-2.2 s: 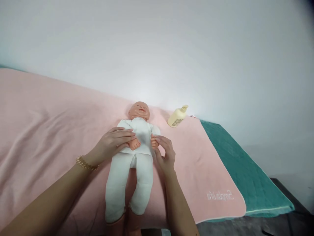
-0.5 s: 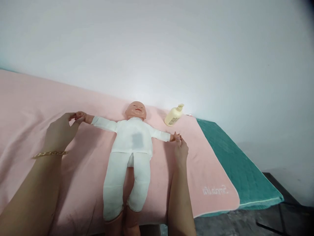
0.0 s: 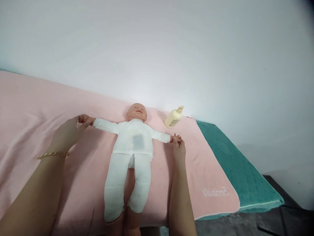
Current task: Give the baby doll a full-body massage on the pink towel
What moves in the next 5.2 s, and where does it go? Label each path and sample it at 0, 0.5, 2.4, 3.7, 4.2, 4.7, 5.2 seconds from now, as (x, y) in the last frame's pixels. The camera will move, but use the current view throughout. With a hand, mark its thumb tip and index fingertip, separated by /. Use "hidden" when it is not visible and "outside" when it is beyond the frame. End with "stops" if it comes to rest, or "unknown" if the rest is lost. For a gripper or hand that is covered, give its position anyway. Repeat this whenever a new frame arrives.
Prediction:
left hand: (92, 120)/(87, 121) (127, 141)/(132, 139) unknown
right hand: (175, 137)/(176, 136) (156, 145)/(161, 137) (175, 138)/(177, 138) (144, 149)/(139, 146) (176, 138)/(178, 138) (174, 139)/(175, 139) (163, 141)/(169, 133)

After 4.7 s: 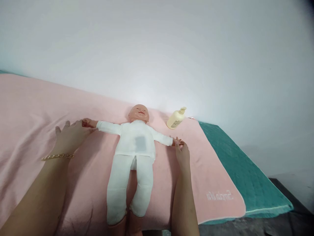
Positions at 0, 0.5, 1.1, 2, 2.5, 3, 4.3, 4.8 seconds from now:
left hand: (97, 129)/(89, 128) (124, 137)/(127, 130) (132, 144)/(141, 141) (106, 122)/(102, 113) (94, 131)/(83, 126) (93, 132)/(85, 132) (93, 123)/(89, 120) (85, 122)/(83, 125)
right hand: (176, 140)/(178, 140) (166, 143)/(172, 134) (148, 150)/(143, 146) (179, 139)/(183, 134) (174, 141)/(177, 143) (177, 141)/(176, 142) (181, 141)/(178, 141) (179, 141)/(180, 140)

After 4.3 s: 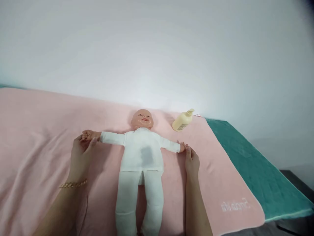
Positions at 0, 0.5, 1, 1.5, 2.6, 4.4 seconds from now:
left hand: (93, 137)/(89, 133) (84, 138)/(84, 139) (86, 137)/(82, 139) (96, 139)/(85, 134) (125, 120)/(123, 122) (105, 171)/(96, 156)
right hand: (188, 147)/(185, 145) (187, 148)/(188, 145) (188, 149)/(190, 144) (187, 148)/(189, 142) (165, 121)/(161, 119) (173, 171)/(177, 160)

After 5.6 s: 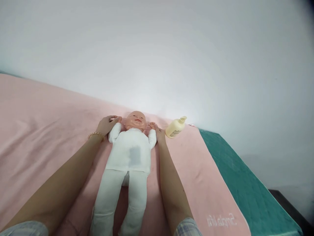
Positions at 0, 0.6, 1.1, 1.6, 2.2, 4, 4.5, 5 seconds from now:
left hand: (120, 119)/(119, 118) (107, 119)/(94, 108) (89, 166)/(85, 154) (88, 177)/(83, 170) (111, 115)/(109, 111) unknown
right hand: (148, 123)/(144, 119) (166, 135)/(169, 129) (158, 181)/(160, 169) (161, 185)/(164, 172) (171, 128)/(168, 126) (156, 183)/(157, 168) (169, 159)/(171, 149) (159, 122)/(160, 120)

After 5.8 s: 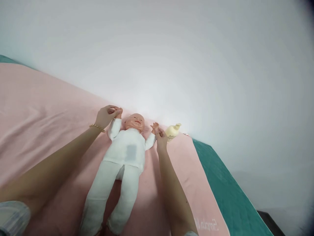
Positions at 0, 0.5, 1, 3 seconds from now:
left hand: (121, 111)/(118, 110) (101, 144)/(101, 137) (86, 156)/(87, 146) (89, 121)/(89, 119)
right hand: (156, 126)/(157, 124) (156, 160)/(162, 152) (149, 176)/(160, 163) (167, 147)/(168, 147)

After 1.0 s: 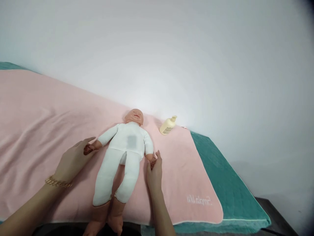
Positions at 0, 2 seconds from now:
left hand: (93, 145)/(93, 137) (93, 117)/(93, 115)
right hand: (149, 161)/(158, 151) (165, 137)/(166, 138)

